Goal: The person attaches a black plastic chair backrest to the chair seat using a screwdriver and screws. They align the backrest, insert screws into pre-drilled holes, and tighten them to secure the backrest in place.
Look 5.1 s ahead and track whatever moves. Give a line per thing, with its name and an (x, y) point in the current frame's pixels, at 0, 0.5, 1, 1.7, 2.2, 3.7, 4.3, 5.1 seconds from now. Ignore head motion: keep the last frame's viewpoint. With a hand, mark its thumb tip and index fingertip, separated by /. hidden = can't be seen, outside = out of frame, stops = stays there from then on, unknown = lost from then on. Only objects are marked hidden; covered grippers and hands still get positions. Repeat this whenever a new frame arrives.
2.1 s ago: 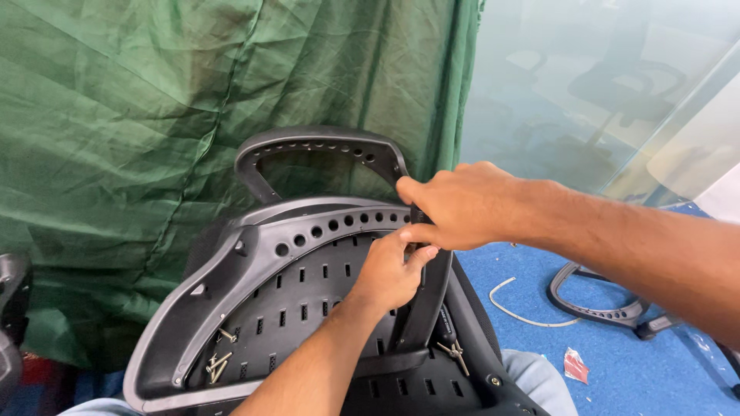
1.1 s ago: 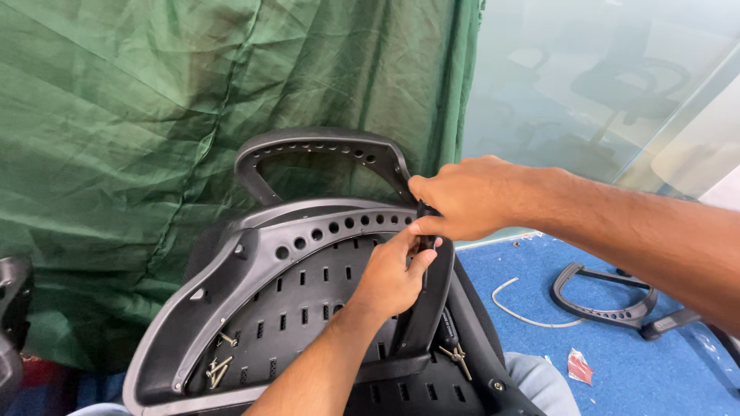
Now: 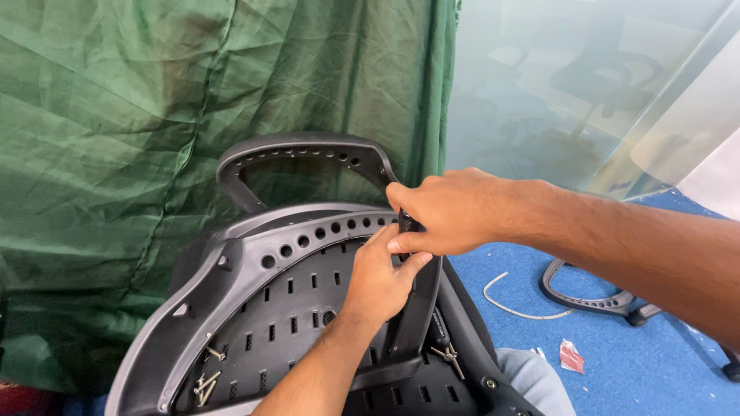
black-handled screwdriver: (406, 229) (412, 221) (403, 229) (408, 222) (409, 221) (414, 229) (371, 244) (257, 310)
left hand: (428, 254)/(412, 241) (424, 255)/(417, 233) (424, 258)/(414, 238) (425, 256)/(416, 233) (420, 256)/(414, 233) (364, 295)/(363, 292) (309, 332)/(311, 346) (187, 387)/(198, 378)
right hand: (397, 246)/(411, 212) (396, 237)/(426, 209) (405, 249)/(401, 221) (391, 240)/(425, 203) (399, 235)/(429, 204) (425, 187)/(444, 212) (378, 209)/(376, 218) (250, 337)/(257, 324)

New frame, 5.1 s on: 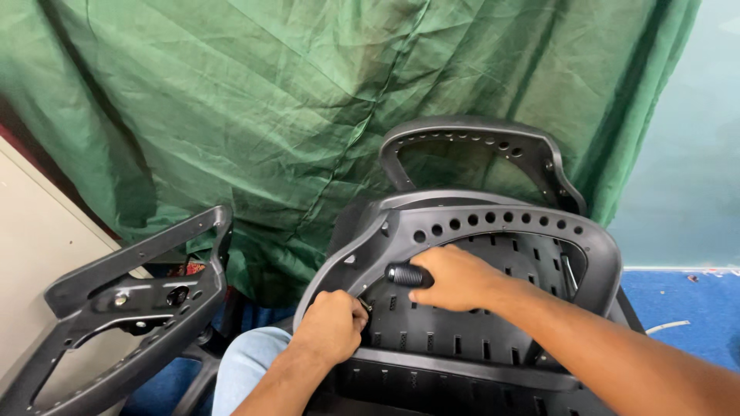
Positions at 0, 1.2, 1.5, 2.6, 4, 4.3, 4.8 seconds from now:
black-handled screwdriver: (423, 277) (380, 299) (376, 300) (370, 279) (384, 263) (455, 233) (557, 244)
black plastic armrest frame: (419, 237) (419, 237) (419, 237) (419, 237) (389, 233) (416, 235) (419, 235)
left hand: (359, 320)/(366, 316) (323, 320)/(330, 303) (312, 326)/(319, 306) (351, 316)/(357, 304) (474, 374)/(452, 355) (565, 365)/(510, 326) (553, 380)/(548, 302)
right hand: (414, 298)/(421, 289) (364, 321)/(363, 304) (364, 316)/(359, 302) (376, 299)/(370, 292) (390, 283)/(395, 280) (456, 253)/(457, 243) (549, 262)/(551, 260)

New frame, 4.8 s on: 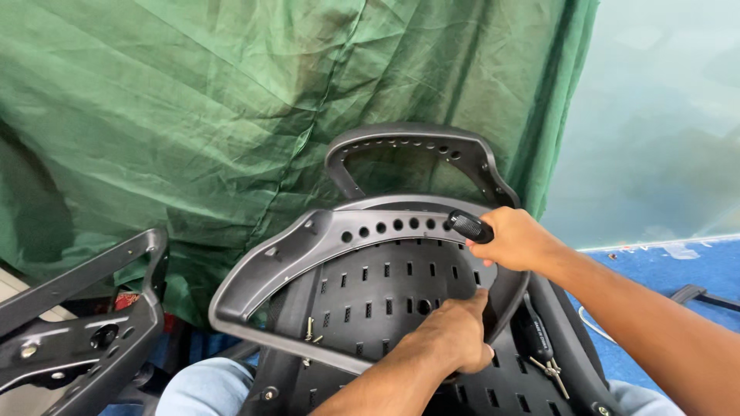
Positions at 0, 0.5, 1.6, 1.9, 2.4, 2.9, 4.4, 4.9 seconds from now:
black-handled screwdriver: (476, 230) (506, 256) (483, 306) (476, 313) (470, 316) (468, 321) (500, 246) (493, 245)
black plastic armrest frame: (347, 237) (375, 215) (418, 206) stops
left hand: (484, 358)/(474, 285) (437, 369)/(473, 320) (388, 372)/(417, 339) (438, 348)/(450, 332) (465, 346)/(461, 334) (464, 351)/(449, 340) (464, 344)/(460, 341) (462, 351)/(463, 341)
right hand: (471, 248)/(473, 245) (486, 273)/(490, 276) (476, 331)/(481, 329) (464, 335)/(459, 321) (470, 344)/(455, 307) (474, 345)/(457, 316) (496, 206)/(483, 199) (490, 209)/(480, 194)

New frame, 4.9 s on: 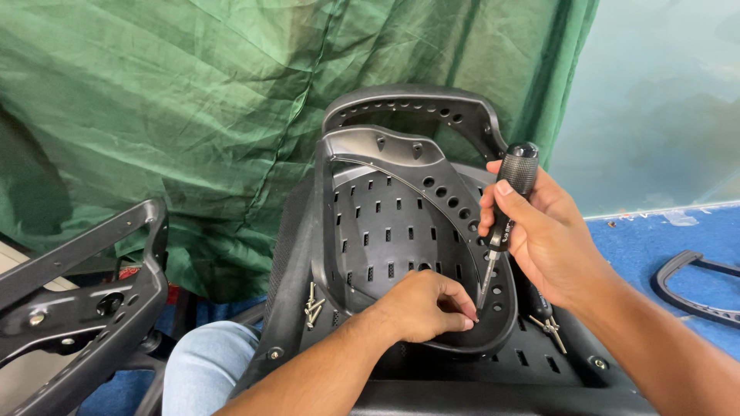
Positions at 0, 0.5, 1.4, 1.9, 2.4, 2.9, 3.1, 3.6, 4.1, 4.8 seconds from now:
black-handled screwdriver: (504, 222) (498, 226) (500, 234) (502, 231) (496, 232) (495, 237) (490, 239) (477, 250) (472, 253) (466, 249)
left hand: (468, 328)/(469, 318) (473, 325)/(472, 314) (478, 325)/(467, 313) (473, 320)/(469, 311) (474, 324)/(468, 315) (475, 323)/(469, 314) (473, 324)/(469, 316) (473, 322)/(471, 315) (458, 315)/(477, 299) (469, 325)/(472, 319)
right hand: (503, 185)/(492, 170) (495, 199)/(479, 177) (492, 211)/(485, 190) (496, 206)/(486, 183) (480, 214)/(479, 190) (477, 222)/(484, 193) (468, 227)/(470, 193) (474, 238)/(458, 196) (453, 255)/(453, 206) (469, 218)/(437, 207)

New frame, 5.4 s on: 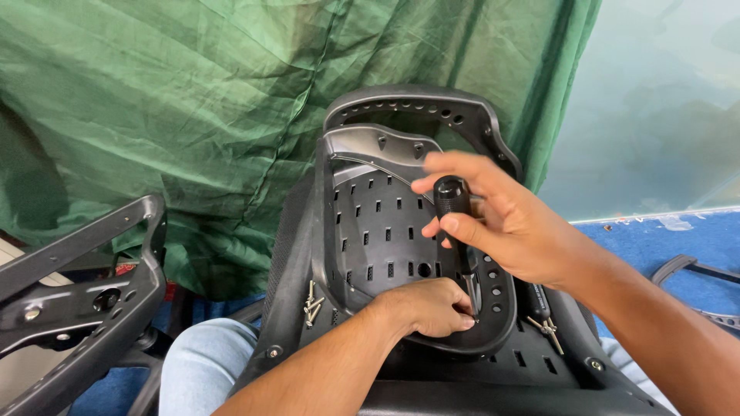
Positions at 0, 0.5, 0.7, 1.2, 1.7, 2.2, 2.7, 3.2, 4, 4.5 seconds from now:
black-handled screwdriver: (460, 239) (457, 242) (455, 247) (451, 247) (448, 248) (445, 256) (447, 248) (445, 249) (448, 244) (452, 240)
right hand: (447, 222)/(426, 177) (445, 237)/(430, 197) (433, 248)/(427, 201) (438, 242)/(426, 206) (447, 224)/(424, 201) (422, 254)/(418, 210) (448, 221)/(432, 192) (421, 245)/(421, 196) (429, 233)/(431, 190) (448, 209)/(433, 181)

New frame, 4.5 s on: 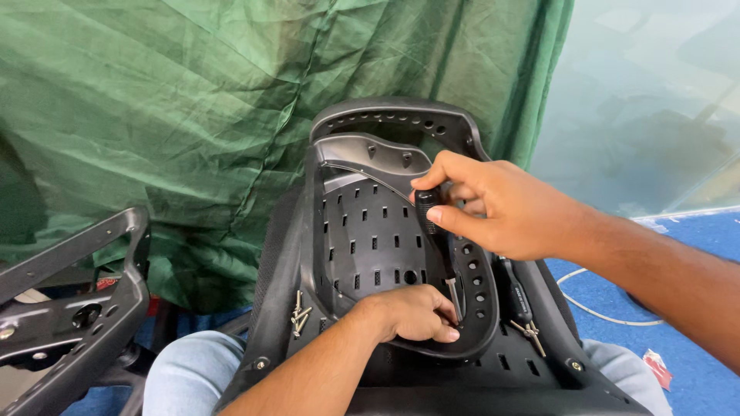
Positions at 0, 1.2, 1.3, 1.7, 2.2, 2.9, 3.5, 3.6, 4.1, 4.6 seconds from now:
black-handled screwdriver: (438, 245) (432, 252) (433, 255) (445, 254) (436, 255) (440, 263) (441, 251) (439, 248) (442, 243) (449, 244)
left hand: (454, 338)/(456, 327) (453, 339)/(452, 326) (454, 338)/(454, 327) (453, 341)/(453, 330) (453, 337)/(454, 325) (452, 342)/(452, 329) (470, 288)/(460, 267) (471, 265)/(459, 252) (463, 255)/(465, 242) (467, 264)/(440, 250)
right hand: (434, 215)/(419, 188) (419, 251)/(407, 205) (414, 253)/(405, 207) (402, 248)/(418, 200) (427, 249)/(419, 220) (412, 257)/(434, 209) (435, 240)/(432, 204) (431, 236)/(435, 203) (431, 233)/(418, 213) (425, 225)/(445, 195)

